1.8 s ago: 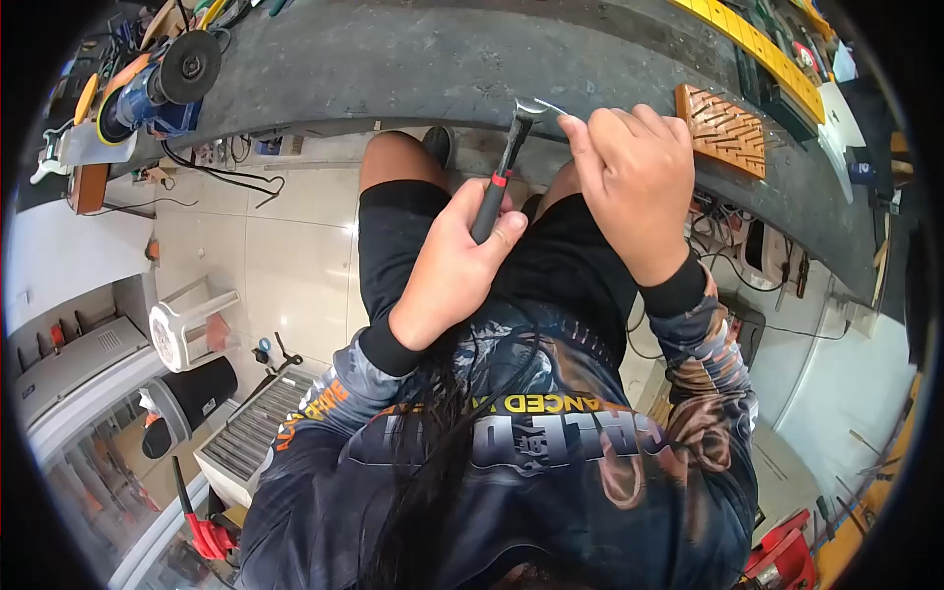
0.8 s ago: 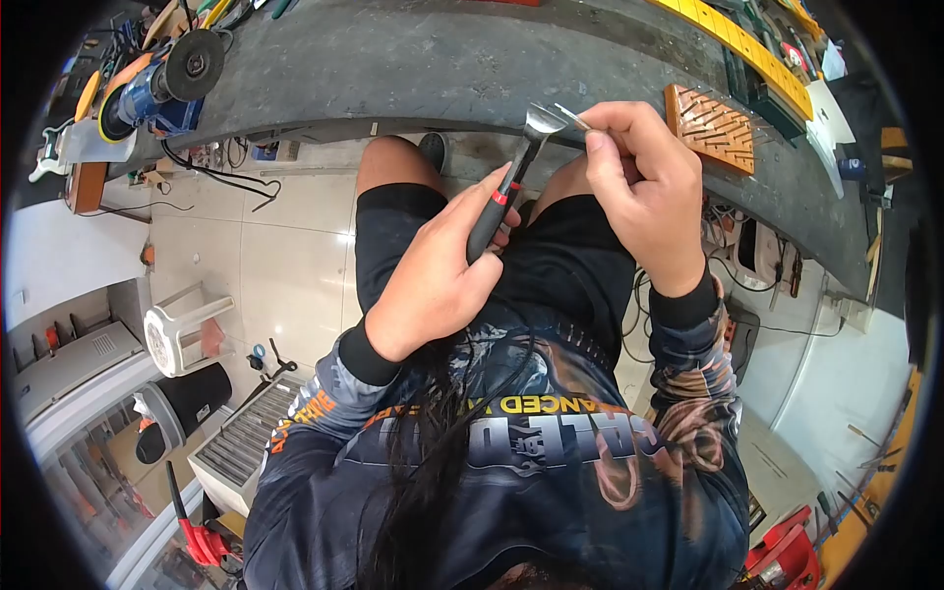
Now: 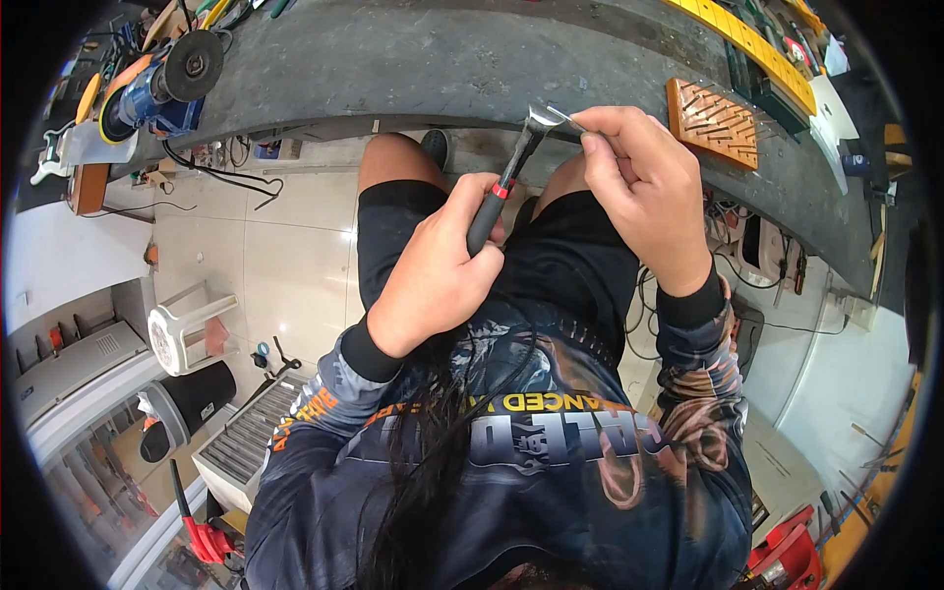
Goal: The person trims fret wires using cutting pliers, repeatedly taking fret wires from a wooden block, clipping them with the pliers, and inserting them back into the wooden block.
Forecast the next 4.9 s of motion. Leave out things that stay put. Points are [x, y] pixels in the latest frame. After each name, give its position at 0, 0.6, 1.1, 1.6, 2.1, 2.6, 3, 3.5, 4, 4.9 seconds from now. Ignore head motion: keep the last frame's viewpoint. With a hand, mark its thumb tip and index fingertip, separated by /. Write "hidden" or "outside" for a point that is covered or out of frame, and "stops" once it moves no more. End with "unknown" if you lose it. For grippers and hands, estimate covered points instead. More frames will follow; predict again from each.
end-cutting pliers with black and red handles: [503, 183] [503, 183] [503, 175] [528, 185] [528, 186] [518, 186] [515, 189] [508, 190] [480, 173] [495, 171]
thin silver fret wire: [568, 119] [564, 120] [566, 111] [599, 121] [757, 145] [739, 141] hidden hidden hidden hidden
thin silver fret wire: hidden hidden hidden hidden hidden hidden hidden hidden [614, 112] [554, 104]
left hand: [487, 242]/[505, 191] [525, 222]/[510, 215] [525, 214]/[511, 205] [528, 247]/[542, 206] [528, 251]/[553, 195] [517, 246]/[542, 192] [519, 242]/[537, 200] [504, 269]/[529, 201] [473, 246]/[493, 203] [466, 237]/[488, 159]
right hand: [586, 145]/[582, 130] [574, 136]/[609, 159] [580, 135]/[611, 143] [605, 148]/[629, 136] [770, 159]/[781, 162] [760, 150]/[769, 148] [744, 147]/[754, 141] [751, 139]/[756, 136] [617, 126]/[618, 105] [562, 122]/[568, 110]

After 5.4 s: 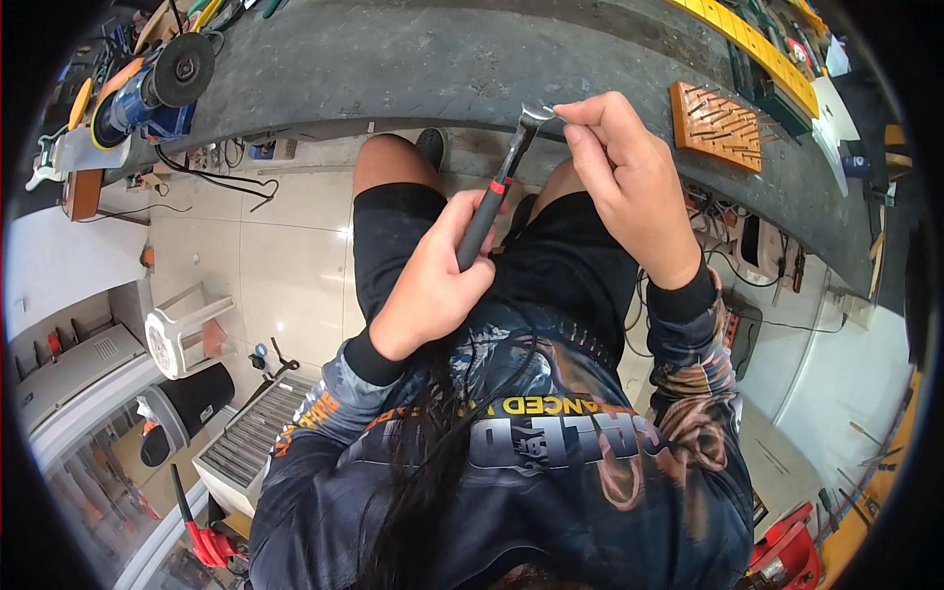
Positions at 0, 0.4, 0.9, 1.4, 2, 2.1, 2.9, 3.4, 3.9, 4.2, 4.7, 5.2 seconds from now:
end-cutting pliers with black and red handles: [499, 184] [491, 183] [492, 186] [525, 204] [506, 188] [507, 189] [510, 197] [509, 200] [498, 195] [497, 191] [505, 201] [513, 203]
thin silver fret wire: [558, 114] [557, 116] [549, 116] [573, 112] [570, 116] [572, 118] [573, 128] [575, 128] [561, 118] [574, 116] [571, 124] [572, 127]
left hand: [485, 262]/[505, 208] [513, 232]/[498, 219] [515, 235]/[498, 225] [516, 298]/[556, 228] [474, 267]/[500, 170] [472, 268]/[501, 171] [495, 267]/[512, 194] [534, 255]/[519, 207] [527, 246]/[510, 201] [521, 254]/[500, 191] [498, 275]/[509, 190] [494, 282]/[514, 182]
right hand: [569, 135]/[572, 122] [570, 133]/[607, 153] [563, 134]/[597, 156] [578, 122]/[591, 104] [579, 137]/[584, 124] [580, 140]/[586, 126] [581, 150]/[589, 139] [584, 144]/[620, 169] [571, 136]/[609, 158] [578, 147]/[603, 128] [590, 144]/[578, 123] [592, 149]/[577, 127]

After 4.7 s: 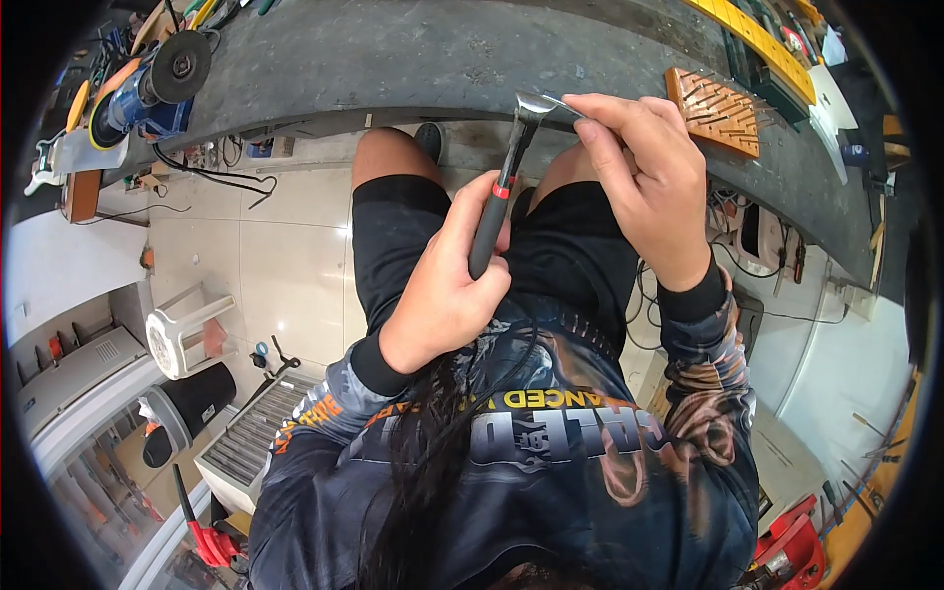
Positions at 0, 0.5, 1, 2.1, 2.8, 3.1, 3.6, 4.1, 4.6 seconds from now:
end-cutting pliers with black and red handles: [501, 187] [509, 188] [506, 189] [527, 190] [513, 178] [511, 180] [511, 183] [526, 195] [533, 201]
thin silver fret wire: [565, 106] [566, 110] [568, 111] [631, 107] [739, 134] hidden hidden hidden hidden
thin silver fret wire: hidden hidden hidden hidden hidden hidden [710, 116] [655, 128] [602, 134]
left hand: [496, 262]/[505, 175] [492, 269]/[510, 168] [493, 267]/[512, 179] [514, 289]/[530, 164] [506, 272]/[517, 159] [501, 273]/[516, 160] [498, 276]/[517, 165] [496, 277]/[530, 176] [491, 270]/[532, 180]
right hand: [585, 127]/[572, 106] [587, 131]/[572, 109] [583, 124]/[617, 148] [649, 141]/[674, 131] [763, 144]/[769, 137] [752, 133]/[757, 126] [727, 123]/[737, 117] [658, 134]/[660, 122] [607, 154]/[619, 143]

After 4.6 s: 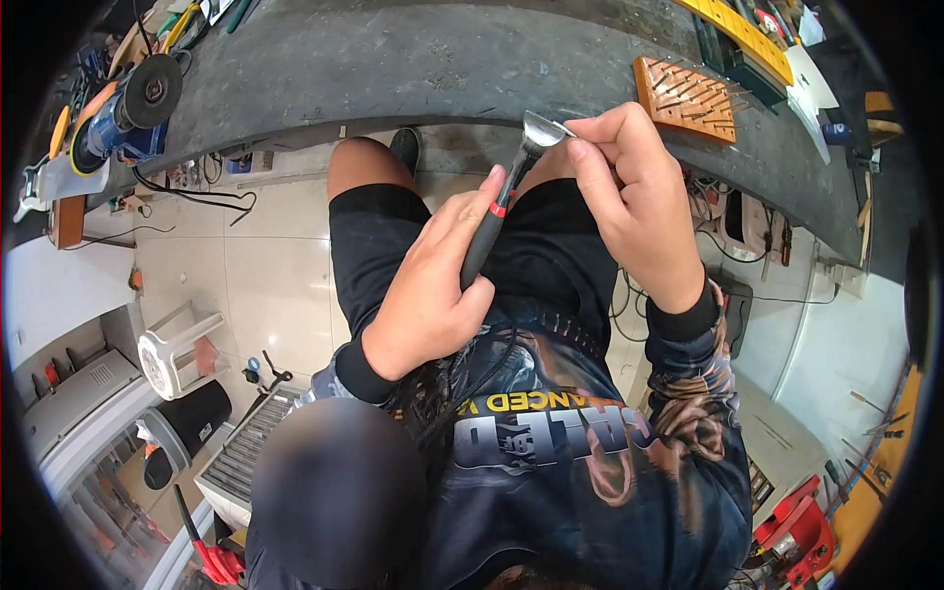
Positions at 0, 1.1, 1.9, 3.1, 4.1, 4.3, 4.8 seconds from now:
end-cutting pliers with black and red handles: [500, 204] [486, 200] [496, 201] [478, 193] [459, 182] [467, 187] [472, 192]
thin silver fret wire: [565, 130] [554, 128] [533, 111] [549, 123] [521, 99] [526, 104] [523, 111]
left hand: [463, 275]/[498, 182] [477, 268]/[478, 171] [482, 307]/[514, 185] [467, 263]/[476, 163] [460, 258]/[450, 155] [463, 263]/[460, 153] [463, 269]/[469, 156]
right hand: [571, 150]/[583, 138] [574, 146]/[609, 164] [547, 127]/[549, 109] [551, 137]/[563, 132] [541, 125]/[567, 127] [549, 127]/[567, 127] [556, 131]/[570, 131]

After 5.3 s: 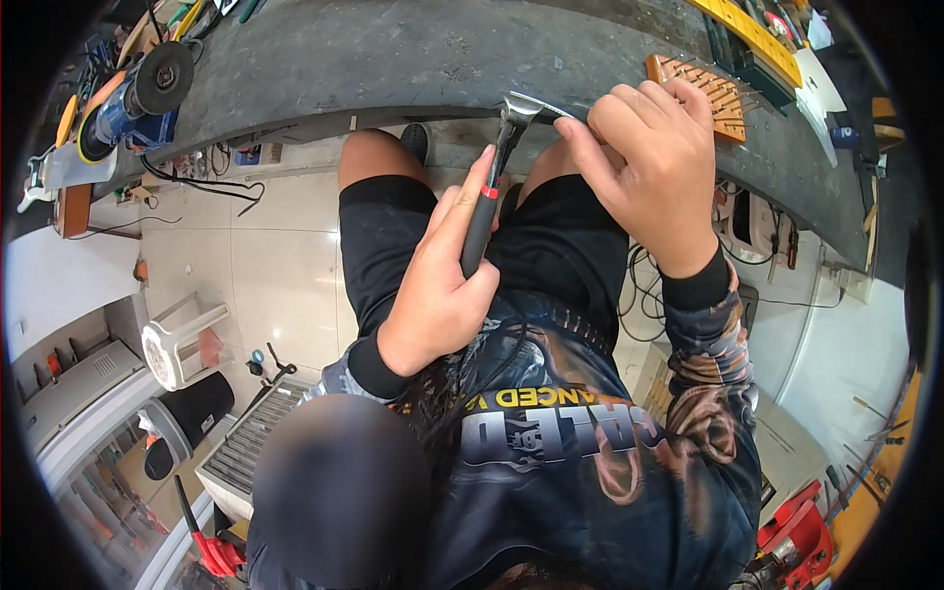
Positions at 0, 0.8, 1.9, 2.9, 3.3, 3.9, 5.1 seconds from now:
end-cutting pliers with black and red handles: [491, 186] [490, 185] [513, 188] [517, 193] [513, 196] [519, 201] [505, 195]
thin silver fret wire: [546, 106] [554, 103] [696, 113] hidden hidden hidden hidden
thin silver fret wire: hidden hidden hidden [645, 113] [584, 126] [580, 128] [571, 126]
left hand: [480, 266]/[486, 150] [479, 268]/[485, 153] [500, 276]/[524, 169] [490, 278]/[526, 174] [481, 271]/[518, 166] [481, 271]/[521, 166] [489, 275]/[506, 162]
right hand: [565, 123]/[606, 135] [568, 131]/[597, 130] [717, 118]/[726, 110] [647, 128]/[651, 115] [594, 144]/[602, 129] [589, 147]/[602, 135] [584, 145]/[623, 163]

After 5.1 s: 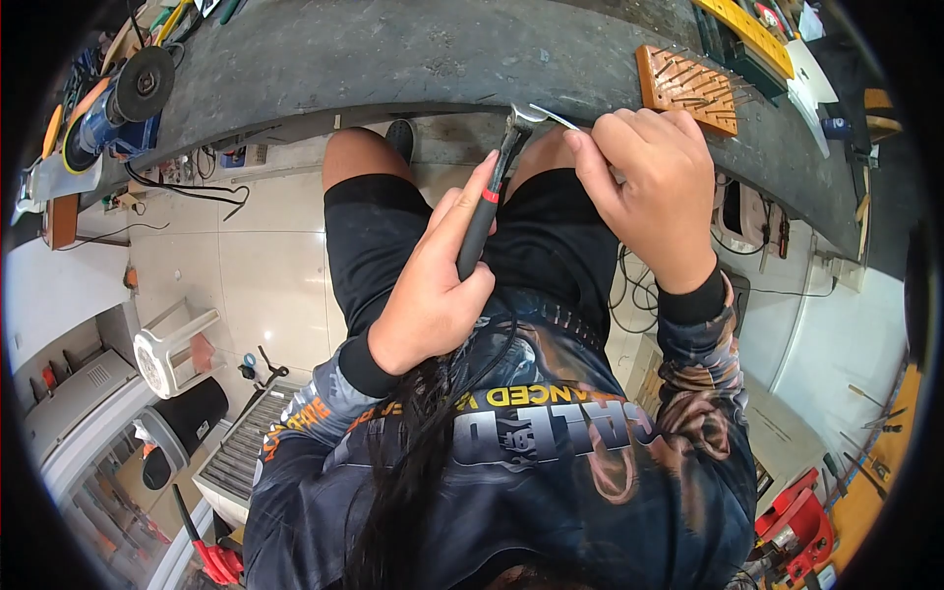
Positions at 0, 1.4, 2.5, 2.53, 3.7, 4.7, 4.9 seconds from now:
thin silver fret wire: [558, 119] [543, 111] [538, 106] [538, 105] [546, 99] [547, 108] [542, 108]
left hand: [476, 274]/[492, 158] [477, 272]/[489, 158] [471, 262]/[470, 158] [473, 262]/[471, 159] [457, 265]/[484, 147] [471, 267]/[488, 155] [473, 268]/[483, 158]
right hand: [572, 139]/[612, 157] [553, 126]/[530, 99] [553, 123]/[592, 145] [552, 122]/[591, 145] [564, 119]/[556, 102] [563, 129]/[594, 139] [560, 127]/[603, 152]

